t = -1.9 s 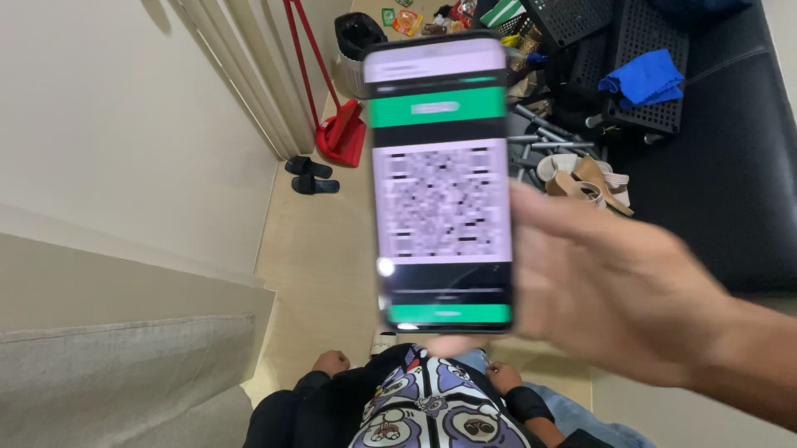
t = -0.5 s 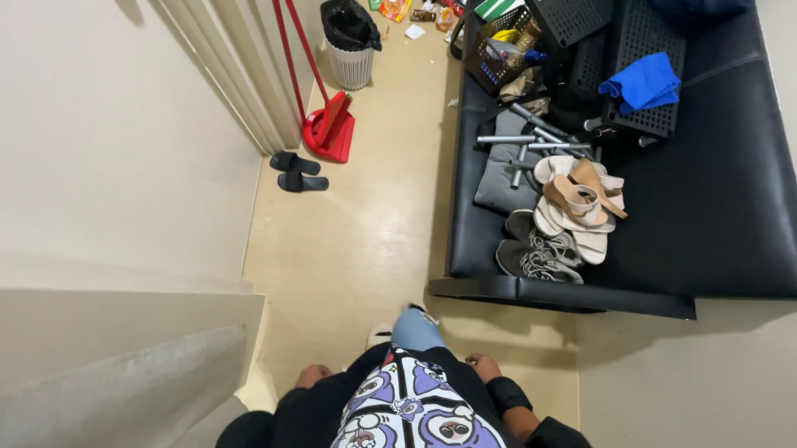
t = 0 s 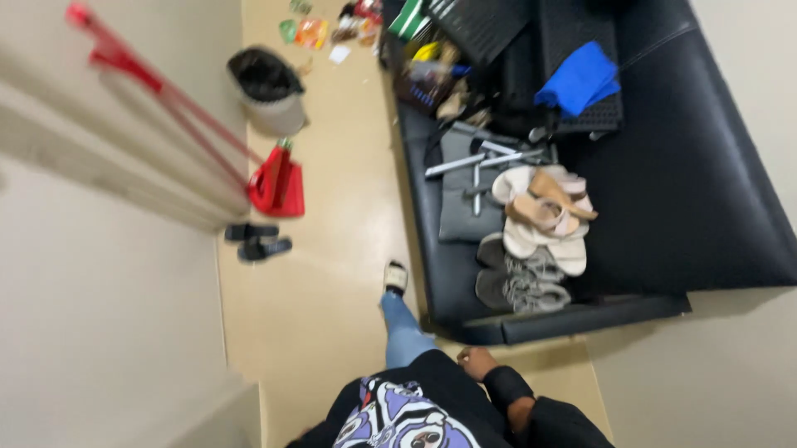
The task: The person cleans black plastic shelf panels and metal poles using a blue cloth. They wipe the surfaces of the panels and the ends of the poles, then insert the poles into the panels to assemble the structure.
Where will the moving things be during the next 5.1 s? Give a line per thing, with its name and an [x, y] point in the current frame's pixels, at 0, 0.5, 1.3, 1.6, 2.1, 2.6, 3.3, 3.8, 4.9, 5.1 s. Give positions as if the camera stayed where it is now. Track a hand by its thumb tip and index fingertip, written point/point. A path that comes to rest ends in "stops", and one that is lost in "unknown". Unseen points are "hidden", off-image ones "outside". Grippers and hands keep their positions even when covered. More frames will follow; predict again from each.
navy blue jacket: [642, 18] [642, 18] [642, 18] outside outside [658, 170] [515, 155] [506, 94] stops
blue cleaning cloth: [579, 80] [579, 80] [579, 80] [579, 80] [579, 80] [579, 80] [579, 80] [527, 132] [551, 170] [563, 153]
black shelf panel with gray feet: [580, 62] [580, 62] [580, 62] [580, 62] [580, 62] [580, 62] [580, 62] [525, 46] [487, 46] [493, 53]
left hand: [341, 411]/[332, 414] [319, 159]/[317, 162] [366, 43]/[366, 36] [352, 58]/[350, 47] outside [398, 41]/[405, 26] [440, 36]/[435, 35] outside outside outside
right hand: [458, 361]/[458, 357] [448, 179]/[450, 174] outside outside unknown

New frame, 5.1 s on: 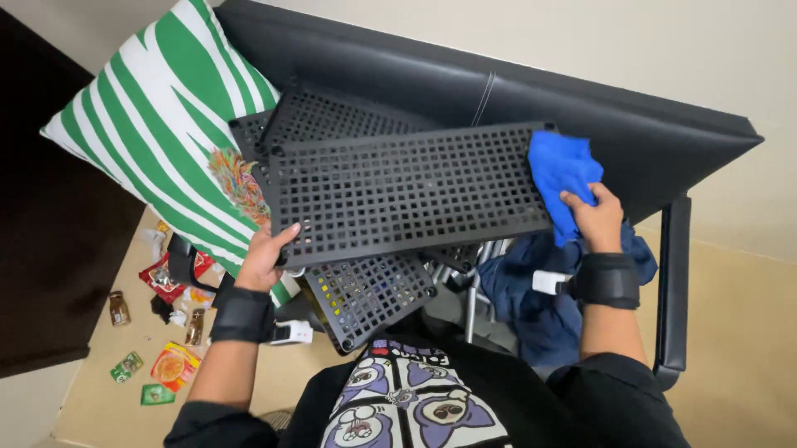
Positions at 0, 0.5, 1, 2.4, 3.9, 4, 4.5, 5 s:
blue cleaning cloth: [563, 177] [536, 115] [304, 217] [253, 234] [422, 160] [406, 161] [351, 179] [369, 159]
black shelf panel with gray feet: [413, 193] [340, 189] [348, 203] [367, 195] [377, 197] [365, 200] [349, 203] [374, 202]
left hand: [297, 228]/[296, 214] [241, 255]/[234, 238] [268, 277]/[262, 277] [247, 265]/[271, 249] [287, 249]/[254, 235] [305, 251]/[275, 216] [367, 264]/[346, 212] [294, 269]/[285, 275]
right hand: [566, 196]/[575, 193] [541, 143]/[558, 141] [339, 273]/[326, 248] [310, 268]/[278, 254] [431, 188]/[439, 162] [413, 198]/[418, 161] [373, 217]/[351, 198] [386, 201]/[368, 175]

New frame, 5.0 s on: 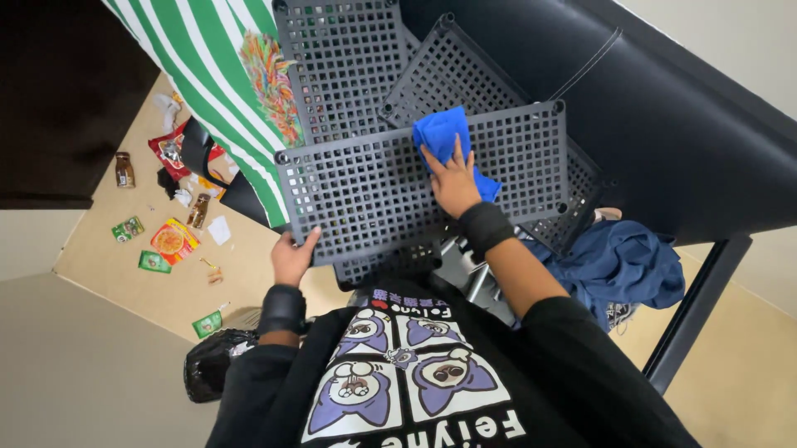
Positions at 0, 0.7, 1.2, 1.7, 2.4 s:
blue cleaning cloth: [448, 143] [466, 125] [534, 129] [475, 125] [448, 158]
black shelf panel with gray feet: [423, 180] [414, 188] [397, 190] [400, 184] [419, 194]
left hand: [318, 230]/[305, 233] [303, 228]/[303, 236] [289, 226]/[290, 229] [291, 222]/[292, 228] [302, 222]/[302, 234]
right hand: [434, 180]/[422, 147] [455, 148]/[447, 119] [512, 146]/[519, 112] [472, 163]/[444, 130] [458, 168]/[442, 145]

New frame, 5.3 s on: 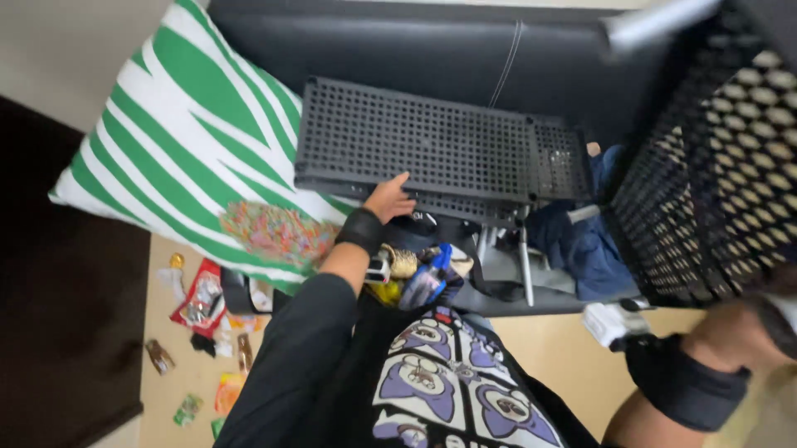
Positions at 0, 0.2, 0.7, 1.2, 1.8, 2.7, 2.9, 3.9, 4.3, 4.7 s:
blue cleaning cloth: hidden [784, 146] [415, 192] [334, 258] [468, 141] [416, 201] [411, 201] [408, 181] [405, 199] [495, 175]
black shelf panel with gray feet: [710, 174] [655, 133] [345, 203] [330, 218] [322, 216] [339, 209] [337, 210] [339, 208] [345, 207] [337, 209]
black perforated shelf panel: [417, 143] [429, 145] [317, 119] stops
left hand: [405, 176]/[405, 187] [404, 175]/[401, 186] [260, 247]/[290, 221] [245, 301]/[235, 282] [233, 302]/[215, 288] [254, 288]/[231, 275] [256, 286]/[232, 271] [260, 283]/[236, 269] [260, 279]/[240, 267] [244, 284]/[227, 272]
right hand: outside/[783, 282] [713, 200]/[723, 199] [408, 251]/[397, 233] [360, 307]/[325, 272] [451, 152]/[443, 135] [396, 206]/[389, 185] [390, 199]/[383, 185] [374, 184]/[371, 177] [377, 203]/[369, 194] [484, 167]/[486, 157]

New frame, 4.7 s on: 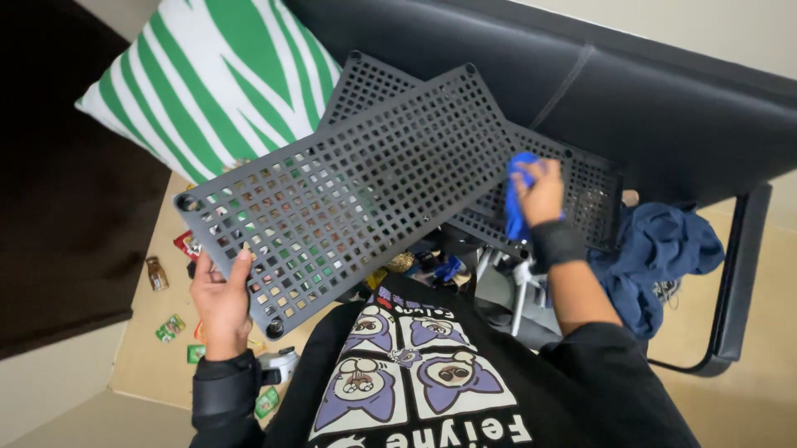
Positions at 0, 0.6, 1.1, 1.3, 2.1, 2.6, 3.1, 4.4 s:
blue cleaning cloth: [521, 189] [377, 161] [344, 170] [464, 130] [552, 169] [588, 193] [496, 199] [341, 250]
black shelf panel with gray feet: [355, 193] [347, 231] [352, 230] [343, 238] [392, 253] [347, 203] [352, 195] [387, 169]
left hand: [245, 254]/[228, 237] [236, 291]/[214, 269] [246, 298]/[223, 280] [245, 296]/[221, 276] [143, 277]/[172, 242] [225, 300]/[221, 293] [254, 291]/[259, 222] [306, 274]/[285, 194]
right hand: [511, 178]/[515, 168] [376, 183]/[359, 152] [361, 195]/[322, 177] [458, 146]/[448, 116] [584, 181]/[563, 163] [605, 180]/[612, 173] [498, 209]/[492, 181] [344, 269]/[305, 250]

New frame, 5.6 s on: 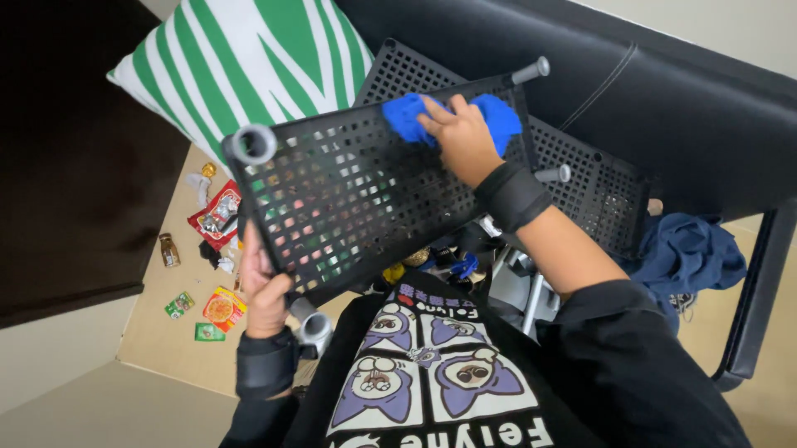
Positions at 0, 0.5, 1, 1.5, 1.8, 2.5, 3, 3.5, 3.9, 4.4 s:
blue cleaning cloth: [446, 121] [512, 131] [485, 199] [364, 185] [300, 223] [498, 152] [423, 153] [330, 184] [313, 220] [327, 244]
black shelf panel with gray feet: [380, 187] [359, 211] [366, 192] [376, 179] [377, 179] [369, 211] [367, 192] [385, 181] [383, 177] [389, 191]
left hand: [289, 280]/[265, 201] [256, 310]/[232, 234] [260, 289]/[232, 220] [286, 276]/[258, 209] [288, 274]/[259, 214] [262, 300]/[241, 232] [271, 288]/[245, 221] [290, 273]/[257, 200] [288, 269]/[257, 198] [281, 268]/[261, 194]
right hand: [447, 147]/[419, 120] [502, 143]/[499, 126] [482, 194]/[488, 181] [365, 231]/[341, 204] [336, 262]/[290, 250] [497, 170]/[491, 142] [436, 176]/[419, 150] [357, 218]/[316, 196] [354, 238]/[304, 236] [336, 272]/[301, 264]

